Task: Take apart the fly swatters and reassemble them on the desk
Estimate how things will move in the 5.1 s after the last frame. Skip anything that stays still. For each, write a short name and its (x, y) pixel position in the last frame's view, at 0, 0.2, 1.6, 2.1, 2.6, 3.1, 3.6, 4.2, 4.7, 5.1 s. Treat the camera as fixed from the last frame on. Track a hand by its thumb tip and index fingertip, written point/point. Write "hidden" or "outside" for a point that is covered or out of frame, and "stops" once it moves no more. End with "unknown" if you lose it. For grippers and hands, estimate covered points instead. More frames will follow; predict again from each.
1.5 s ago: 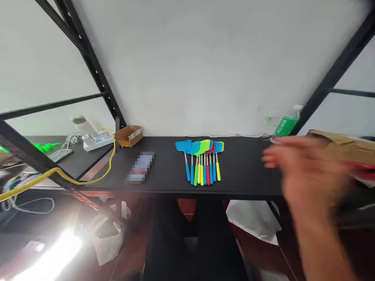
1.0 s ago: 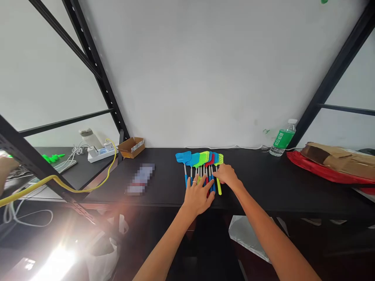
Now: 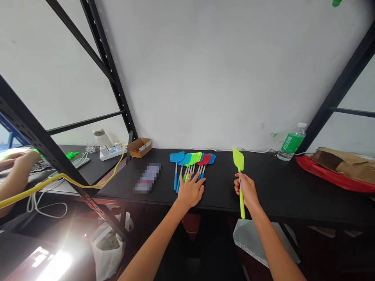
lime green swatter head: (238, 158) (243, 159) (216, 166) (233, 163) (260, 162) (264, 164) (270, 169) (274, 164) (272, 165) (278, 165)
lime green handle grip: (242, 205) (242, 205) (192, 246) (184, 225) (180, 224) (179, 223) (173, 217) (171, 212) (160, 207) (148, 207)
telescopic metal rod: (240, 181) (242, 181) (208, 197) (209, 193) (220, 193) (221, 195) (218, 194) (219, 190) (212, 187) (208, 186)
blue swatter head: (211, 158) (204, 157) (201, 159) stops
telescopic metal rod: (204, 169) (196, 166) (192, 168) stops
red fly swatter: (200, 169) (193, 167) (186, 169) stops
bunch of blue and green fly swatters: (186, 169) (179, 167) (172, 169) stops
left hand: (204, 186)/(206, 179) (193, 181)/(197, 175) (201, 210)/(200, 225) (199, 217)/(191, 232) (196, 220)/(186, 234) (193, 221)/(182, 233) (187, 214)/(177, 225) (185, 212)/(174, 221) (173, 207)/(162, 214) (162, 209)/(157, 216)
right hand: (237, 173)/(235, 176) (240, 173)/(239, 177) (209, 179)/(207, 183) (224, 170)/(221, 173) (249, 167)/(246, 167) (253, 168)/(250, 169) (258, 171)/(254, 171) (262, 164)/(259, 165) (262, 163)/(260, 166) (267, 162)/(263, 164)

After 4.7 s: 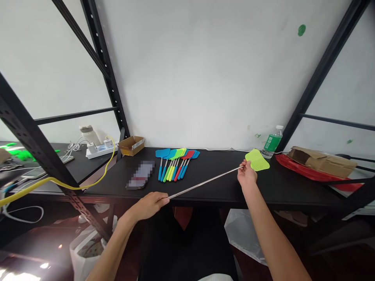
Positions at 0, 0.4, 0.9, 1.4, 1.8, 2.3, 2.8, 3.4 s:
lime green swatter head: (257, 160) (262, 159) (261, 162) (260, 162) (264, 164) (257, 162) (241, 158) (211, 161)
lime green handle grip: (155, 203) (142, 203) (138, 204) (132, 204) (125, 204) (137, 200) (169, 200) (177, 200)
telescopic metal rod: (205, 183) (201, 182) (199, 184) (196, 183) (193, 185) (198, 181) (205, 180) (194, 181)
left hand: (170, 199)/(158, 207) (159, 201)/(153, 209) (155, 201)/(146, 210) (148, 203)/(141, 211) (141, 204)/(137, 211) (151, 199)/(143, 208) (183, 194)/(180, 207) (189, 188)/(191, 193)
right hand: (249, 158)/(247, 161) (253, 158)/(250, 159) (253, 159)/(249, 162) (254, 162)/(250, 162) (252, 163)/(251, 162) (248, 162)/(244, 160) (231, 160)/(227, 158) (202, 167)/(197, 166)

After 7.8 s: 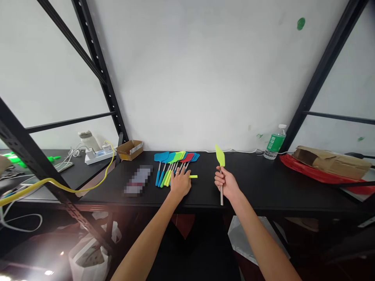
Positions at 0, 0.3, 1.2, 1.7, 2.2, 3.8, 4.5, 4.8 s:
lime green swatter head: (220, 156) (218, 160) (213, 162) (204, 161) (194, 157) (225, 173) (231, 176) (231, 176)
lime green handle grip: (193, 177) (185, 175) stops
telescopic metal rod: (222, 190) (222, 196) (223, 205) (217, 208) hidden (187, 177) (196, 175) (199, 176)
left hand: (189, 177)/(191, 172) (181, 176)/(183, 171) (206, 172)/(206, 172) (206, 164)/(202, 167) (198, 163)/(193, 160) (176, 175)/(176, 174) unknown
right hand: (219, 166)/(219, 168) (216, 172)/(216, 173) (212, 175)/(216, 183) (206, 176)/(210, 186) unknown

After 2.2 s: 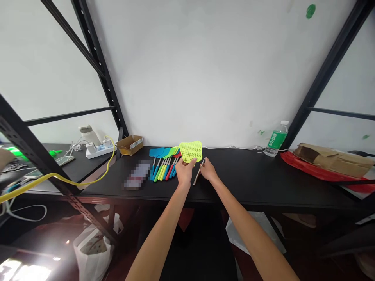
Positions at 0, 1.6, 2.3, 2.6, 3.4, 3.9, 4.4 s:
lime green swatter head: (191, 151) (223, 169) (229, 171) stops
telescopic metal rod: hidden (186, 172) (195, 171) (198, 171) (196, 171) stops
blue swatter head: (190, 152) (190, 152) (193, 152) (194, 152) (215, 146) (226, 143) (261, 151)
blue handle grip: hidden (179, 167) (180, 167) (181, 167) (201, 167) (214, 177) (207, 183)
telescopic metal rod: (183, 161) (183, 161) (185, 160) (186, 160) (207, 158) (219, 161) (234, 163)
left hand: (197, 158)/(192, 156) (175, 170)/(175, 170) unknown

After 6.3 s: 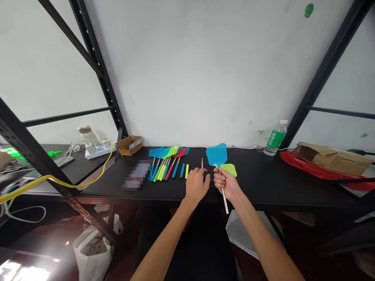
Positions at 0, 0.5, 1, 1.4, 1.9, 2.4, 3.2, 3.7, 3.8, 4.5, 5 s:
telescopic metal rod: (202, 167) (197, 167) (191, 167) (191, 167) (191, 167) (187, 167) (200, 171) (200, 171) (188, 171) stops
blue swatter head: (217, 155) (209, 151) (237, 166) (234, 171) stops
telescopic metal rod: (224, 194) (221, 195) (253, 193) (243, 193) (202, 170) (196, 170) (201, 170) (202, 171) (189, 171) stops
blue swatter head: (187, 151) (187, 151) (187, 151) (187, 151) (187, 151) (187, 151) (187, 151) (192, 145) (197, 143) (225, 142) (226, 145)
blue handle grip: (175, 171) (175, 171) (175, 171) (175, 171) (175, 171) (175, 171) (176, 168) (182, 163) (186, 163) (212, 177) (178, 168)
telescopic metal rod: (179, 161) (179, 161) (179, 161) (179, 161) (179, 161) (179, 161) (179, 161) (188, 153) (192, 153) (218, 159) (221, 183)
left hand: (209, 174)/(209, 172) (213, 158)/(211, 169) (230, 168)/(225, 162) (213, 168)/(211, 165) (189, 175)/(187, 176) (192, 176)/(192, 176) (177, 171)/(172, 170) (182, 166)/(178, 170) (185, 165)/(182, 169) (209, 181)/(210, 199) (178, 171)/(177, 170)
right hand: (217, 167)/(217, 170) (210, 164)/(213, 172) (244, 165)/(244, 162) (234, 167)/(237, 169) (203, 165)/(204, 154) (198, 165)/(196, 159) (197, 167)/(195, 161) (198, 161)/(197, 159) (200, 158)/(199, 157) (224, 148)/(223, 151) (223, 156)/(220, 160)

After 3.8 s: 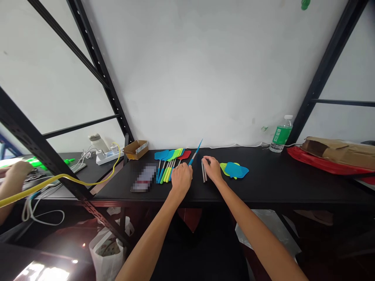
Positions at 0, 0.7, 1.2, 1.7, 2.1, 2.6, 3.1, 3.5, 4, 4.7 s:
telescopic metal rod: (203, 172) (203, 172) (203, 172) (203, 172) (203, 172) (203, 172) (203, 172) (203, 172) (195, 166) (199, 171)
telescopic metal rod: (206, 171) (206, 171) (206, 171) (206, 171) (206, 171) (206, 171) (206, 171) (198, 166) (204, 166) (203, 168)
blue swatter head: (200, 144) (228, 141) (229, 145) (202, 157) (185, 149) (202, 162) (237, 167) (238, 170) stops
blue handle grip: (190, 164) (217, 177) (183, 170) stops
telescopic metal rod: (196, 154) (222, 159) (227, 182) (224, 206) (225, 200) (235, 176) (251, 181) (219, 175) (207, 167) (206, 169)
left hand: (190, 167)/(187, 170) (214, 181)/(216, 198) (183, 172)/(182, 171) (208, 167)/(214, 178) (195, 157)/(199, 163) (207, 167)/(208, 177) (235, 169)/(228, 174) (207, 176)/(204, 174) (205, 177)/(207, 176) (198, 177)/(202, 173)
right hand: (204, 159)/(203, 158) (227, 148)/(226, 151) (226, 156)/(224, 160) (210, 172)/(214, 180) (211, 172)/(214, 181) (229, 166)/(230, 160) (248, 169)/(248, 163) (214, 167)/(213, 159) (207, 166)/(205, 157) (201, 168)/(201, 162)

